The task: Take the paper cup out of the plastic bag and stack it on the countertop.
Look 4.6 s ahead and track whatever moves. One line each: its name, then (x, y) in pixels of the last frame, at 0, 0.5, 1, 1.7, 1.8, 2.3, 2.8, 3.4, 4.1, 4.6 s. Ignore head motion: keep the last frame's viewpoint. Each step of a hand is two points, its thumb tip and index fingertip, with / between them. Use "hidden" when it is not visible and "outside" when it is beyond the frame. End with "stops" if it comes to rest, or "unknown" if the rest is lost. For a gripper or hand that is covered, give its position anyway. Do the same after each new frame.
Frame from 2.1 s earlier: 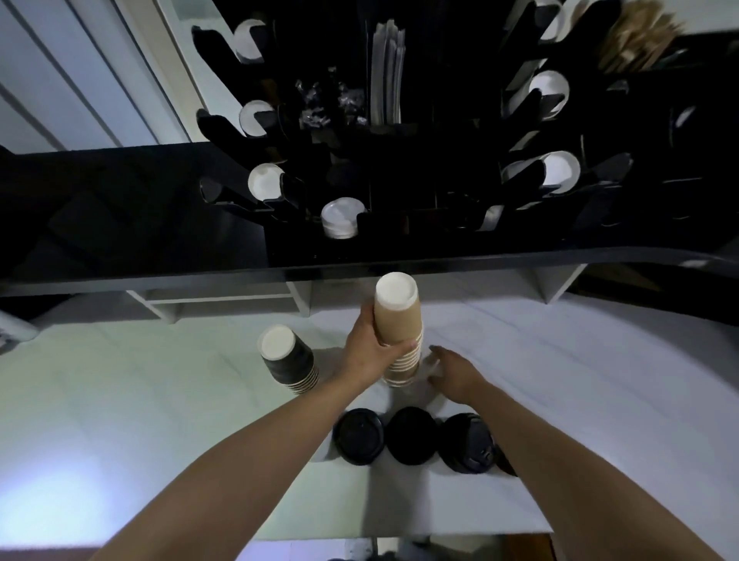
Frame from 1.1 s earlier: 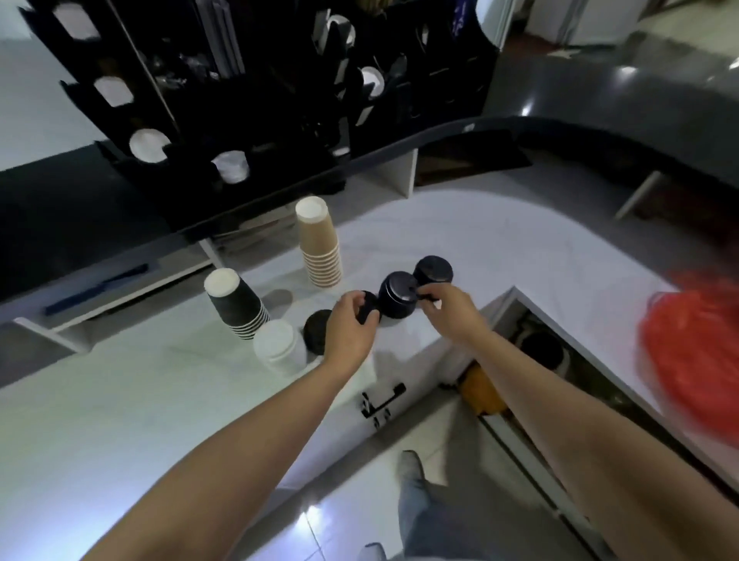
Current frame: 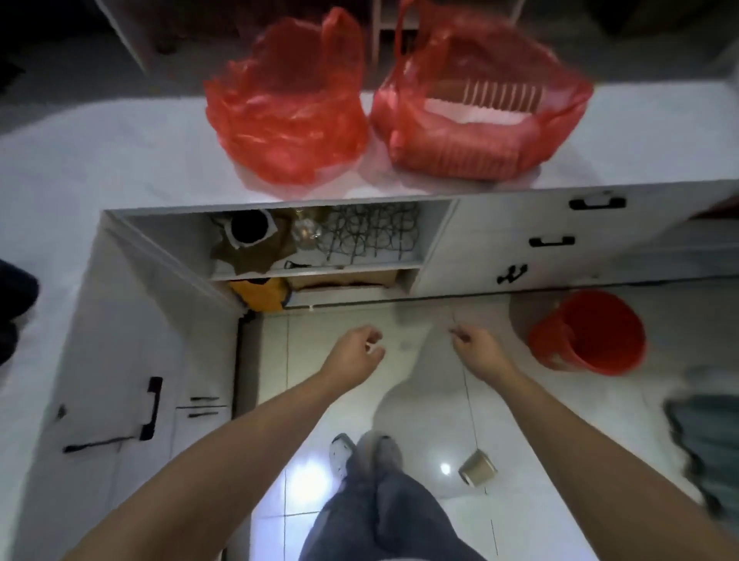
tan paper cup: (476, 468) (476, 468) (476, 468) (476, 468) (476, 468) outside outside outside (479, 365) (342, 277)
tan paper cup: hidden hidden hidden hidden hidden hidden hidden outside (465, 346) (312, 281)
left hand: (383, 347)/(379, 337) (539, 444)/(535, 432) (536, 501)/(541, 490) outside unknown
right hand: (454, 341)/(448, 333) (592, 490)/(585, 476) outside/(560, 560) outside unknown

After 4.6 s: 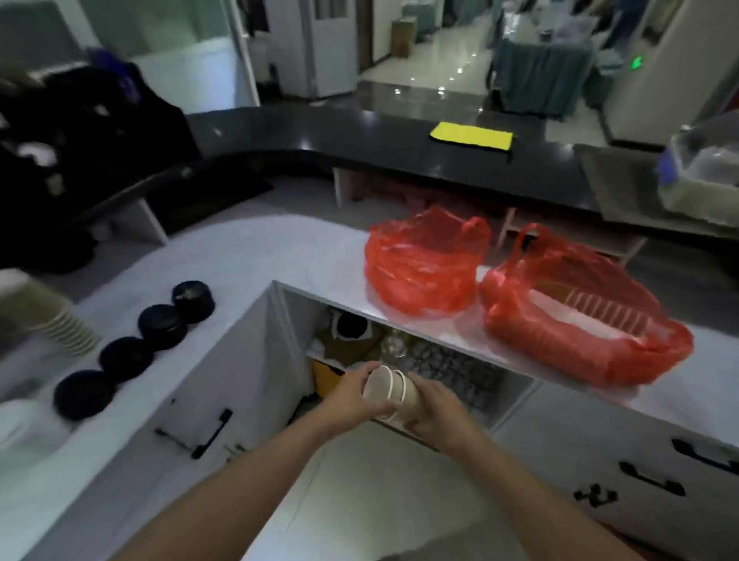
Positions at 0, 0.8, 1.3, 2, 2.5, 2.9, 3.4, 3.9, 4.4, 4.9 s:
tan paper cup: (405, 398) (75, 349) outside outside outside outside (3, 292) (12, 293) stops
tan paper cup: (381, 390) (54, 380) outside outside outside outside outside outside outside outside
left hand: (399, 407)/(382, 366) (90, 374)/(44, 369) (10, 344)/outside outside outside outside outside outside outside outside
right hand: (405, 429)/(406, 374) (101, 342)/(128, 309) outside/(26, 252) outside outside outside (1, 295)/outside outside outside outside

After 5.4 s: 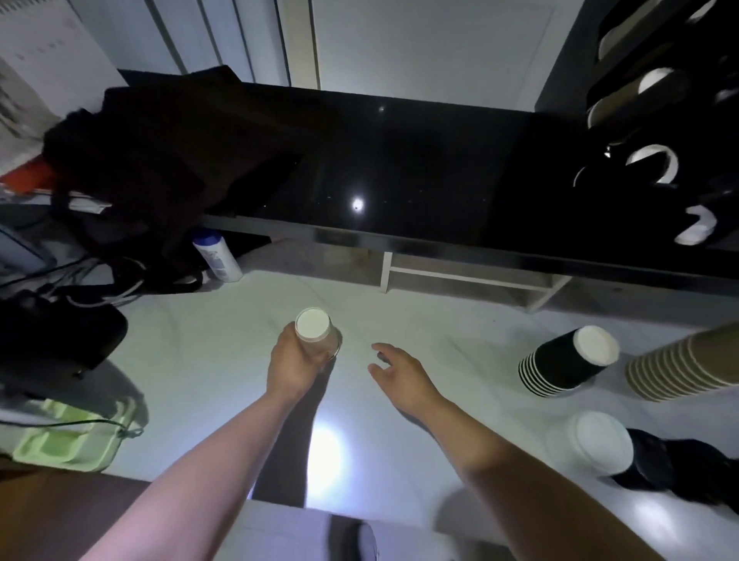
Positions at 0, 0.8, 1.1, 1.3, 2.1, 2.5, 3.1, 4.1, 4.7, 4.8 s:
tan paper cup: (316, 333) (345, 290) stops
left hand: (332, 354)/(312, 333) (348, 325)/(333, 309) (398, 356)/(390, 345) (485, 386)/(479, 374) outside outside unknown
right hand: (371, 366)/(372, 347) (410, 376)/(410, 362) (461, 384)/(459, 369) (539, 425)/(533, 405) outside unknown

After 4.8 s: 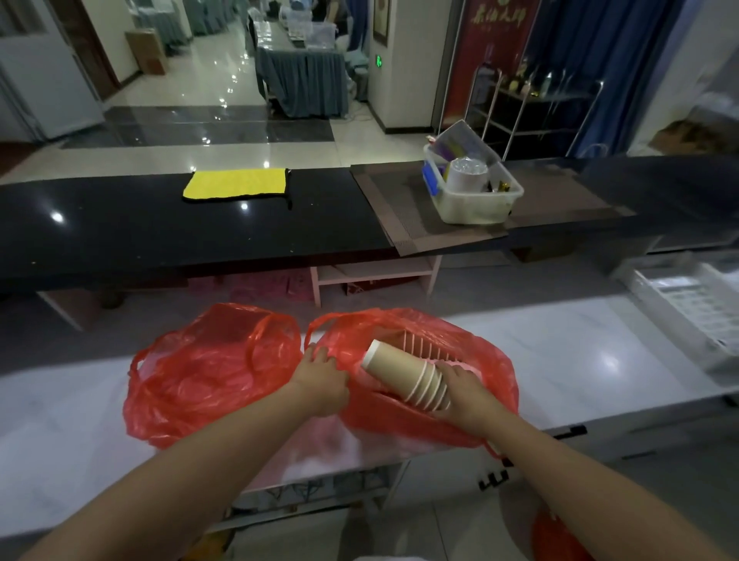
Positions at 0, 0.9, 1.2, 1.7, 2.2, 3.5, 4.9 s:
tan paper cup stack: (406, 376) (205, 327) (36, 344) outside hidden hidden hidden
left hand: (341, 386)/(339, 373) (235, 316)/(210, 308) (127, 335)/(101, 336) outside outside outside (59, 512)/(80, 478)
right hand: (422, 413)/(431, 363) (296, 348)/(305, 286) (220, 344)/(238, 275) (1, 474)/outside outside outside (135, 429)/(135, 415)

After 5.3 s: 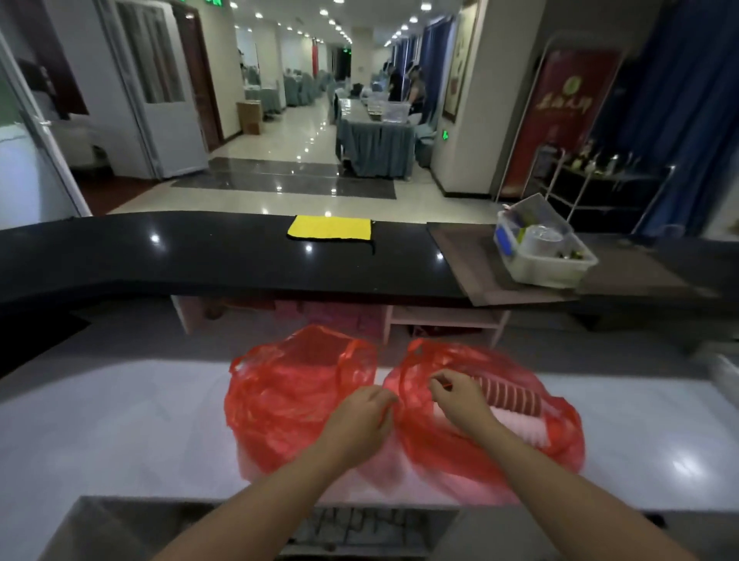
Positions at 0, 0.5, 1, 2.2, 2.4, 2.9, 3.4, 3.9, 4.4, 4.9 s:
ribbed brown paper cup stack: (506, 396) (506, 396) (471, 380) (470, 336) (468, 315) (398, 315) (174, 441) outside hidden hidden
red plastic bag of cups: (487, 419) (487, 419) (479, 395) (487, 381) stops
left hand: (389, 410)/(396, 402) (464, 398)/(470, 384) (443, 386)/(434, 347) (471, 308)/(474, 303) (465, 303)/(465, 277) (377, 343)/(354, 308) (113, 513)/(114, 492) outside unknown
right hand: (434, 388)/(427, 389) (499, 385)/(488, 362) (487, 389)/(488, 367) (470, 365)/(473, 320) (466, 346)/(472, 300) (397, 349)/(403, 295) (176, 470)/(159, 391) outside unknown

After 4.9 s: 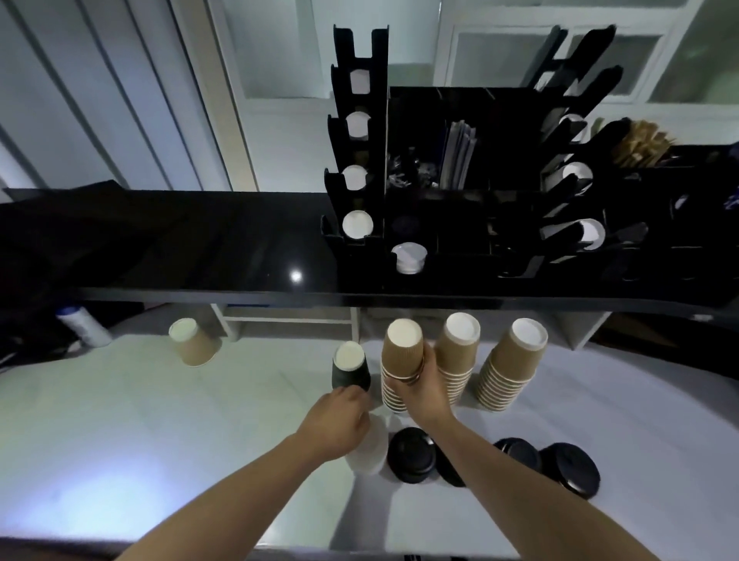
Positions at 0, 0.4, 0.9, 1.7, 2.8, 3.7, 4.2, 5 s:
left hand: (362, 414)/(366, 406) (362, 411)/(369, 402) (406, 433)/(418, 431) outside unknown
right hand: (387, 378)/(410, 341) (389, 381)/(417, 360) (454, 422)/(452, 432) outside unknown

